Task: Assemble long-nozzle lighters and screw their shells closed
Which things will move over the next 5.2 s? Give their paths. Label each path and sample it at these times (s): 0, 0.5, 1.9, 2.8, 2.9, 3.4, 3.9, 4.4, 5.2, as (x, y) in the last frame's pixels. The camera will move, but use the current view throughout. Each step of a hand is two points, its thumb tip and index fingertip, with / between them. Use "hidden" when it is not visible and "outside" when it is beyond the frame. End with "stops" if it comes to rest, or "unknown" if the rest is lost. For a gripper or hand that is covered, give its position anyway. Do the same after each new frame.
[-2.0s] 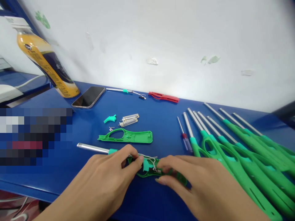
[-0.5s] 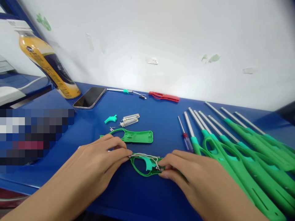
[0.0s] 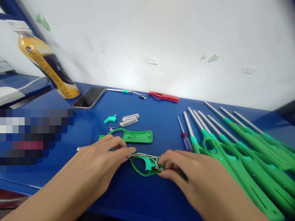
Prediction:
clear plastic fuel tank: (129, 122) (129, 122) (129, 122) (143, 134) (154, 148) stops
left hand: (118, 153)/(136, 155) (127, 156)/(138, 159) (113, 126)/(117, 126) (136, 134)/(137, 132) (143, 147)/(147, 143) (105, 128)/(108, 129) (111, 128)/(111, 133) (110, 127)/(109, 133) (113, 130)/(114, 132)
right hand: (165, 166)/(162, 170) (171, 165)/(149, 157) (177, 157)/(154, 153) (164, 150)/(159, 129) (161, 154)/(156, 133) (165, 154)/(158, 147) (164, 153)/(157, 146) (163, 155)/(157, 148) (163, 156)/(157, 149)

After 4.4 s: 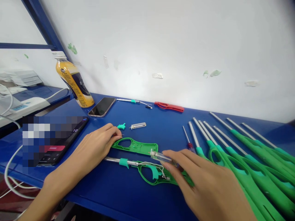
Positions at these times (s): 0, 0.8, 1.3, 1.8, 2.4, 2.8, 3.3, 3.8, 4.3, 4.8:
clear plastic fuel tank: (162, 157) (162, 158) (162, 159) (163, 159) (161, 159) (159, 161) (159, 168) (159, 173) (161, 171) (179, 153)
small metal valve lever: hidden (125, 139) hidden hidden (145, 154) (146, 156) (144, 164) (142, 170) (144, 168) (166, 148)
left hand: (121, 134)/(119, 140) (123, 137)/(124, 139) (126, 137)/(127, 140) (125, 136)/(124, 137) (148, 149)/(147, 155) (151, 153)/(146, 157) (150, 156)/(138, 159) (154, 162)/(124, 169) (152, 159)/(126, 171) (151, 161)/(157, 160)
right hand: (170, 163)/(164, 157) (170, 164)/(164, 157) (168, 165)/(162, 159) (169, 163)/(164, 157) (183, 167)/(156, 155) (180, 169)/(153, 155) (172, 174)/(152, 164) (169, 175)/(150, 170) (170, 172)/(153, 171) (177, 158)/(177, 157)

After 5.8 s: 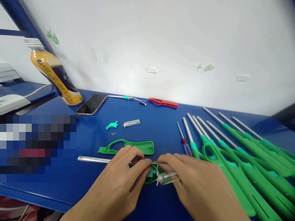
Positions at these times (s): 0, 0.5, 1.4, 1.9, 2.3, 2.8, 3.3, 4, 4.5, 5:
clear plastic fuel tank: (169, 177) (169, 175) (169, 174) (168, 179) (179, 161) (172, 165) stops
left hand: (145, 164)/(154, 165) (145, 165)/(152, 168) (144, 165)/(152, 169) (145, 163)/(155, 153) (144, 162)/(151, 163) (142, 163)/(153, 162) (143, 162)/(153, 162) (143, 163)/(152, 163) (144, 164)/(153, 164) (146, 164)/(152, 166)
right hand: (171, 163)/(160, 165) (177, 159)/(161, 164) (174, 158)/(160, 160) (170, 162)/(156, 160) (174, 162)/(174, 161) (175, 159)/(176, 176) (174, 160)/(174, 172) (174, 159)/(175, 175) (173, 158)/(174, 174) (170, 162)/(169, 168)

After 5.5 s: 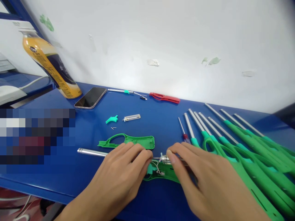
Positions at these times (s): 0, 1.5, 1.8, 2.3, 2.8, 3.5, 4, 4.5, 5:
left hand: (148, 157)/(152, 160) (148, 162)/(154, 163) (148, 163)/(153, 165) (148, 163)/(153, 164) (150, 163)/(154, 165) (150, 162)/(155, 165) (149, 159)/(155, 161) (146, 159)/(155, 161) (146, 157)/(153, 159)
right hand: (170, 156)/(172, 167) (169, 160)/(170, 169) (167, 162)/(168, 170) (167, 164)/(167, 169) (169, 165)/(164, 167) (169, 164)/(162, 164) (172, 161)/(161, 157) (171, 163)/(158, 160) (172, 162)/(158, 159)

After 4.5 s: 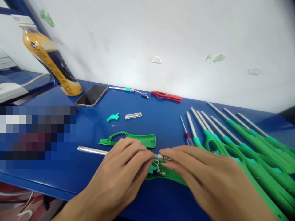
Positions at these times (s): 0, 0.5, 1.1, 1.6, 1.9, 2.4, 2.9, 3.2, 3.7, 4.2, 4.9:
left hand: (148, 157)/(156, 159) (147, 155)/(154, 157) (147, 156)/(154, 159) (147, 156)/(154, 158) (149, 154)/(154, 156) (141, 159)/(154, 158) (140, 156)/(153, 154) (142, 158)/(153, 157) (140, 159)/(154, 159) (139, 160)/(155, 160) (144, 158)/(155, 157)

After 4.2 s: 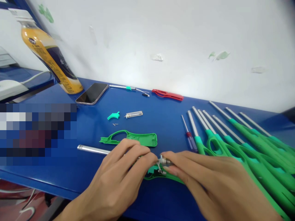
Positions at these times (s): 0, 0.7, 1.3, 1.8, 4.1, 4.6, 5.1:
clear plastic fuel tank: (171, 162) (172, 158) (171, 158) (176, 162) hidden (175, 168) (174, 167)
left hand: (139, 159)/(156, 159) (145, 157)/(156, 156) (143, 157)/(158, 154) (149, 163)/(160, 163) (154, 170)/(159, 175) stops
right hand: (173, 163)/(162, 162) (176, 160)/(166, 160) (174, 160)/(162, 159) (179, 160)/(169, 166) unknown

